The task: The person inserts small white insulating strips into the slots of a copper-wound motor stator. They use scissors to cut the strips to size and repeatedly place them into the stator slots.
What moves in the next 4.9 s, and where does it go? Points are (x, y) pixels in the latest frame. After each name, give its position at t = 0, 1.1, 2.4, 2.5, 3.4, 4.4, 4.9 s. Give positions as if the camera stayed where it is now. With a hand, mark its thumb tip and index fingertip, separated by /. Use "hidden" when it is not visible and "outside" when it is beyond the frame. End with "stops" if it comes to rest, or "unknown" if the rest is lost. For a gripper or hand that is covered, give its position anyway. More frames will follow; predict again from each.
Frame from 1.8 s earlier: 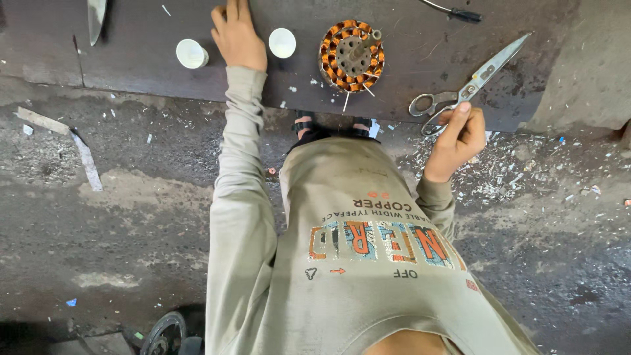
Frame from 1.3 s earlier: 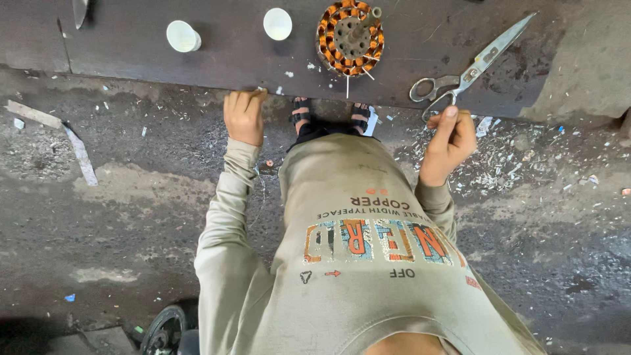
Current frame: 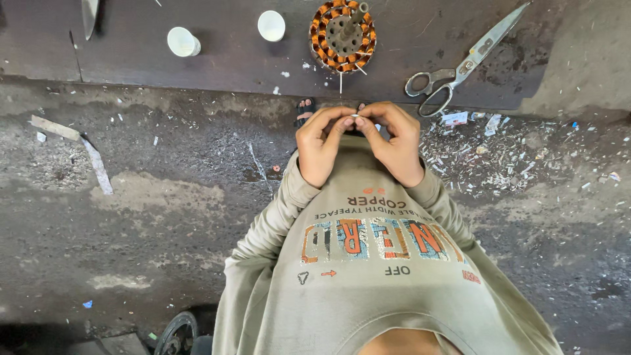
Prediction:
copper-wound motor stator: (343, 36) (343, 36) (343, 36) (343, 36) (363, 27) (353, 30) (357, 28)
small white insulating strip: (355, 116) (360, 111) (364, 49) (362, 46) hidden hidden hidden
left hand: (348, 119)/(351, 111) (347, 127)/(355, 112) (378, 100)/(381, 101) (378, 99)/(381, 102) (347, 59)/(351, 52) (354, 66)/(347, 63) (338, 61)/(316, 36)
right hand: (361, 121)/(362, 115) (371, 115)/(363, 113) (359, 62)/(368, 59) (361, 60)/(369, 58) (365, 73)/(368, 66) (361, 74)/(366, 73) (363, 67)/(369, 59)

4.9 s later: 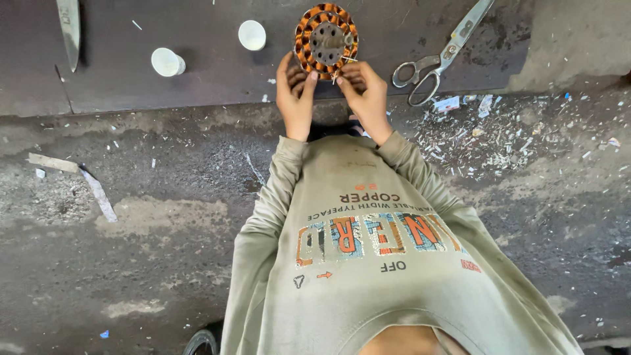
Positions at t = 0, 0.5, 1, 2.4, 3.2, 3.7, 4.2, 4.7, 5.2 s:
copper-wound motor stator: (326, 41) (322, 38) (324, 41) (306, 52) stops
large silver scissors: (449, 54) (449, 54) (449, 54) (449, 54) (438, 62) (422, 106) (393, 117) (392, 118) (445, 80)
small white insulating strip: hidden hidden hidden hidden (228, 79) (299, 120) (406, 79) (392, 80) (392, 89)
left hand: (313, 73)/(289, 51) (327, 73)/(288, 46) (328, 69)/(288, 41) (207, 44)/(199, 24) (244, 105)/(227, 82) (292, 126)/(289, 121) (401, 81)/(403, 74) (390, 82)/(391, 69) (391, 93)/(392, 81)
right hand: (338, 78)/(343, 69) (333, 70)/(333, 61) (336, 71)/(334, 65) (357, 92)/(359, 81) (398, 97)/(422, 96) (404, 133)/(399, 135) (374, 144)/(385, 145) (377, 141)/(391, 149) (414, 99)/(444, 97)

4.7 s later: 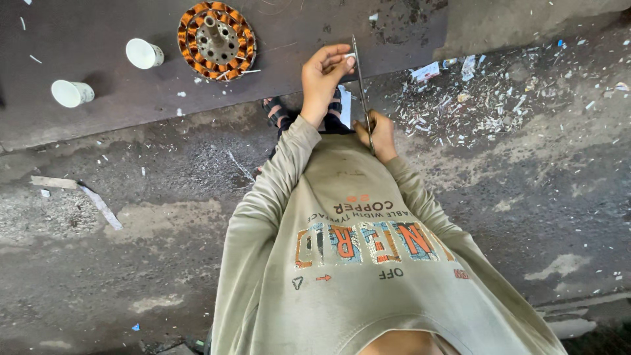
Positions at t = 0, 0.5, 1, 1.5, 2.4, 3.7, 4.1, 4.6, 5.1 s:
large silver scissors: (363, 96) (400, 48) (434, 28) stops
small white insulating strip: (350, 57) (350, 66) (350, 84) (341, 89) (321, 56) (317, 67) (306, 65) stops
left hand: (349, 59)/(347, 46) (349, 70)/(349, 58) (347, 86)/(349, 71) (335, 90)/(337, 82) (327, 73)/(331, 67) (333, 97)/(328, 79) (338, 95)/(330, 77) (335, 94)/(333, 76) (331, 93)/(331, 76)
right hand: (353, 122)/(368, 128) (375, 73)/(405, 65) (353, 98)/(350, 83) (344, 92)/(344, 87) (327, 54)/(329, 53) (321, 64)/(326, 65) (311, 64)/(314, 63) (324, 65)/(310, 60) (310, 73)/(312, 56)

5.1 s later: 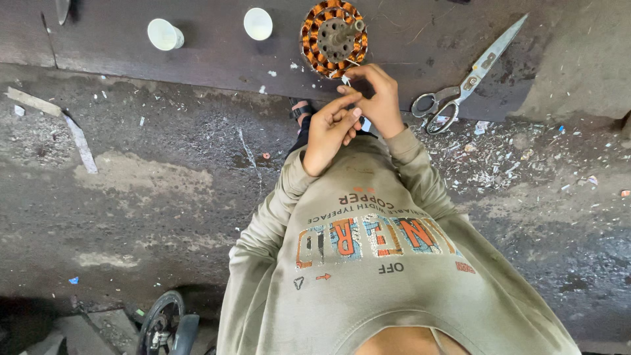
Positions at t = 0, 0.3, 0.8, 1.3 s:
right hand: (342, 88)/(350, 74) (349, 84)/(357, 76) (355, 80)/(361, 73) (355, 80)/(360, 77)

